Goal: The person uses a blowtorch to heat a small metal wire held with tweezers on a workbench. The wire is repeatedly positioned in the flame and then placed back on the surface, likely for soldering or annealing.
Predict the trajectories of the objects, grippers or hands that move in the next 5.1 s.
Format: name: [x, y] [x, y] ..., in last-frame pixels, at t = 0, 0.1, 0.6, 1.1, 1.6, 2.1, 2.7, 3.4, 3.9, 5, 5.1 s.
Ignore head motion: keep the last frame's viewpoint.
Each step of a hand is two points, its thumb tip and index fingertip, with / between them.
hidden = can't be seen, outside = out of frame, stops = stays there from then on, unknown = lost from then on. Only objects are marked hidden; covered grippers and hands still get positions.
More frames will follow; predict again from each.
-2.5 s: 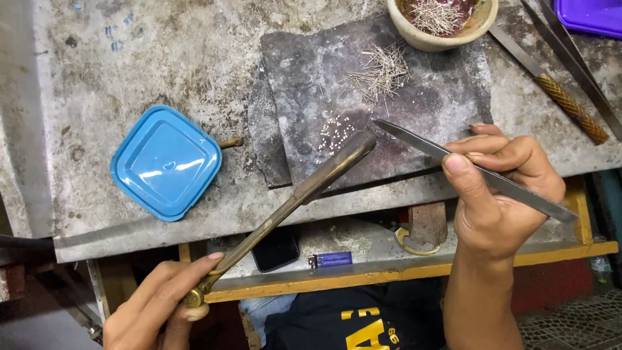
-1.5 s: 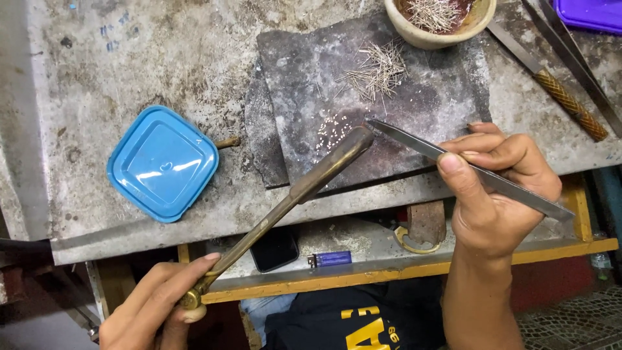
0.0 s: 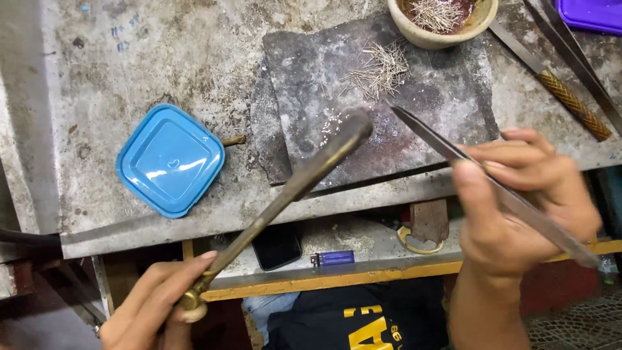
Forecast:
brass blowtorch: [279, 203] [288, 207] [279, 207] [202, 205] [201, 204] [200, 201] [206, 197] [239, 187] [291, 205] [275, 215] [277, 216]
long steel tweezers: [494, 187] [510, 196] [501, 193] [468, 231] [326, 282] [308, 262] [297, 270] [376, 280] [506, 173] [475, 170] [474, 171]
left hand: [185, 291]/[212, 257] [206, 289]/[222, 252] [195, 296]/[217, 258] [143, 297]/[154, 268] [134, 322]/[148, 272] [133, 326]/[144, 273] [133, 327]/[148, 273] [146, 326]/[161, 271] [200, 312]/[213, 253] [183, 303]/[209, 263] [185, 307]/[210, 264]
right hand: [468, 159]/[488, 171] [489, 181]/[520, 195] [485, 180]/[514, 190] [468, 247]/[495, 233] [310, 285]/[316, 281] [296, 267]/[307, 267] [287, 279]/[296, 270] [353, 293]/[363, 280] [530, 177]/[547, 186] [458, 155]/[482, 167] [455, 156]/[480, 168]

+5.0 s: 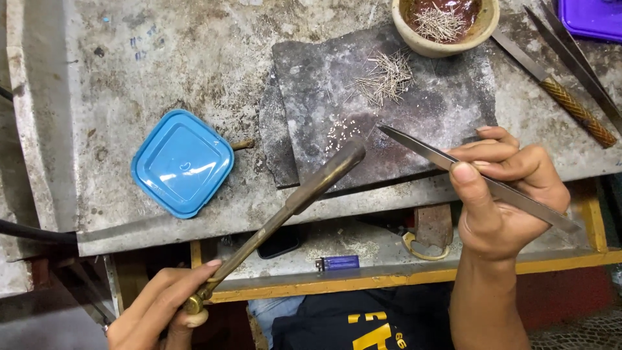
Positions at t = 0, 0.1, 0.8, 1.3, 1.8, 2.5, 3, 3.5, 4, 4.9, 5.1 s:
brass blowtorch: [281, 219] [283, 220] [287, 218] [287, 217] [288, 216] [288, 215] [245, 208] [229, 199] [242, 205] [281, 213] [280, 212]
long steel tweezers: [476, 178] [475, 178] [473, 179] [471, 178] [471, 179] [469, 179] [563, 63] [535, 136] [505, 132] [502, 180] [481, 169]
left hand: [192, 301]/[217, 265] [194, 305]/[218, 265] [196, 293]/[223, 262] [196, 294]/[221, 259] [198, 293]/[222, 260] [191, 288]/[220, 260] [170, 308]/[191, 267] [165, 301]/[171, 262] [189, 305]/[188, 259] [183, 308]/[225, 260] [196, 293]/[223, 259]
right hand: [459, 163]/[483, 175] [457, 163]/[481, 175] [451, 162]/[475, 173] [450, 162]/[475, 173] [450, 162]/[474, 174] [449, 162]/[473, 175] [554, 39]/[554, 49] [490, 104]/[532, 117] [471, 95]/[498, 117] [481, 164]/[508, 180] [458, 149]/[483, 167]

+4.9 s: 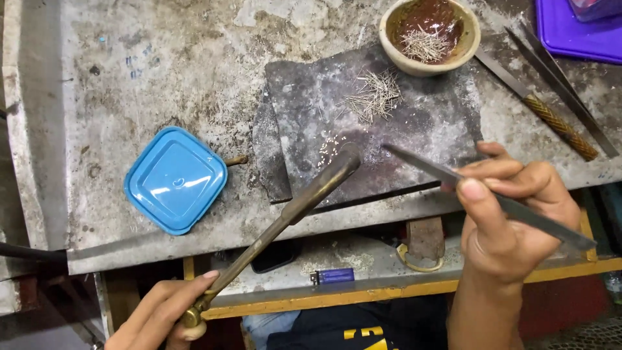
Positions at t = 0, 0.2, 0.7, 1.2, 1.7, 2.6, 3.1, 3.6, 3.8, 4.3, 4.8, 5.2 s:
brass blowtorch: [275, 228] [274, 227] [281, 219] [282, 215] [284, 214] [281, 215] [235, 211] [212, 210] stops
long steel tweezers: [489, 195] [469, 184] [465, 181] [465, 182] [465, 182] [469, 183] [534, 102] [507, 144] [489, 142] [488, 130] [518, 159] [514, 176]
left hand: [176, 327]/[219, 276] [189, 312]/[217, 276] [197, 298]/[219, 263] [206, 297]/[221, 260] [205, 299]/[222, 259] [195, 302]/[216, 268] [168, 333]/[170, 279] [158, 321]/[162, 281] [158, 320]/[163, 281] [168, 323]/[173, 273] [163, 324]/[162, 273] [169, 323]/[175, 273]
right hand: [469, 180]/[494, 195] [446, 165]/[471, 183] [444, 164]/[470, 179] [443, 164]/[471, 179] [443, 162]/[469, 180] [450, 165]/[478, 180] [511, 84]/[549, 93] [471, 114]/[505, 133] [445, 112]/[481, 129] [435, 98]/[467, 118] [506, 137]/[539, 157] [509, 164]/[535, 182]

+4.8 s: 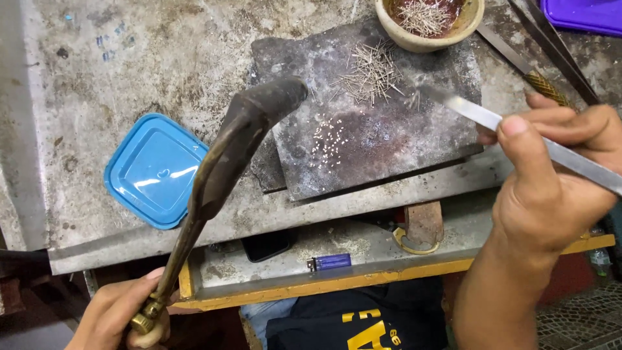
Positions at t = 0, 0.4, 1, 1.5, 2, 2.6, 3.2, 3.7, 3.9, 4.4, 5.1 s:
brass blowtorch: [206, 197] [204, 200] [202, 203] [205, 202] [225, 200] [260, 209] [269, 194] [271, 192] [273, 192] [276, 189] [230, 188]
long steel tweezers: [525, 136] [518, 155] [511, 148] [513, 144] [517, 69] [480, 141] [465, 143] [462, 145] [462, 144] [458, 145] [507, 47]
left hand: [157, 319]/[153, 267] [163, 318]/[166, 267] [154, 317]/[151, 270] [149, 315]/[153, 273] [159, 325]/[162, 275] [171, 300]/[199, 258] [191, 274]/[208, 236] [194, 272]/[210, 236] [199, 269]/[211, 236] [196, 269]/[211, 235] [154, 303]/[177, 260]
right hand: [512, 113]/[547, 133] [513, 143]/[540, 161] [503, 136]/[532, 153] [513, 134]/[538, 153] [502, 56]/[515, 68] [456, 121]/[477, 130] [443, 126]/[466, 140] [439, 127]/[465, 141] [437, 128]/[465, 142] [436, 129]/[461, 142] [542, 58]/[515, 65]

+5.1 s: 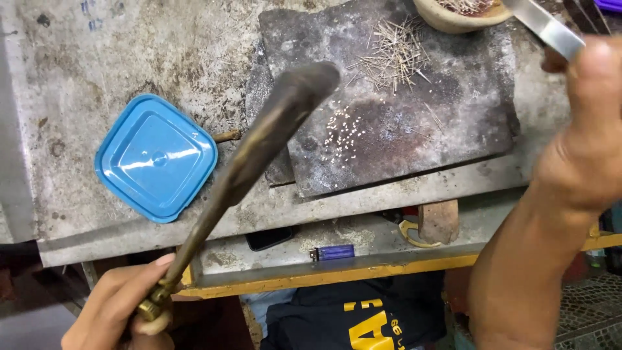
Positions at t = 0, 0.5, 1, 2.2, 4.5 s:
brass blowtorch: [231, 183] [207, 195] [236, 202] [267, 202] [220, 184]
long steel tweezers: [554, 34] [527, 171] [526, 172] [472, 164] [550, 118]
left hand: [149, 306]/[174, 261] [142, 314]/[147, 270] [154, 314]/[175, 277] [182, 299]/[201, 258] [147, 312]/[166, 266]
right hand: [598, 50]/[559, 56] [510, 168]/[559, 175] [498, 171]/[548, 178] [452, 138]/[474, 158] [526, 140]/[569, 114]

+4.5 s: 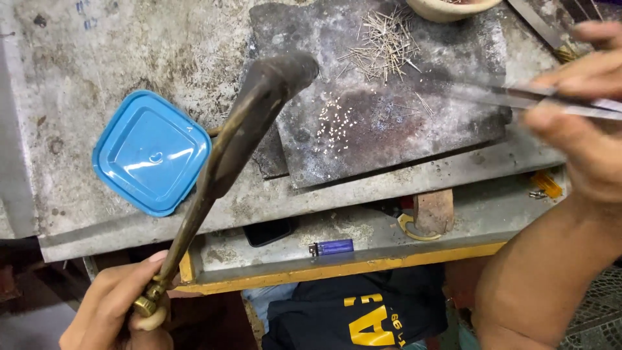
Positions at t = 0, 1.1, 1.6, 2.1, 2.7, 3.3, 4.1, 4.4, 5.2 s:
brass blowtorch: [214, 175] [285, 200] [278, 205] [282, 203] [282, 202] [282, 202] [213, 180] [228, 181] [271, 200]
long steel tweezers: [539, 100] [508, 172] [487, 160] [487, 159] [483, 160] [480, 162] [557, 88] [526, 120] [501, 160]
left hand: [145, 299]/[162, 255] [199, 290]/[215, 251] [176, 289]/[207, 261] [185, 289]/[210, 256] [184, 291]/[209, 256] [187, 292]/[210, 256] [148, 317]/[163, 261] [153, 303]/[168, 263] [187, 307]/[202, 258]
right hand: [516, 124]/[557, 96] [509, 160]/[539, 166] [471, 137]/[496, 157] [472, 138]/[493, 156] [470, 139]/[491, 155] [467, 141]/[490, 160] [536, 94]/[581, 76] [497, 124]/[543, 114] [498, 145]/[523, 153]

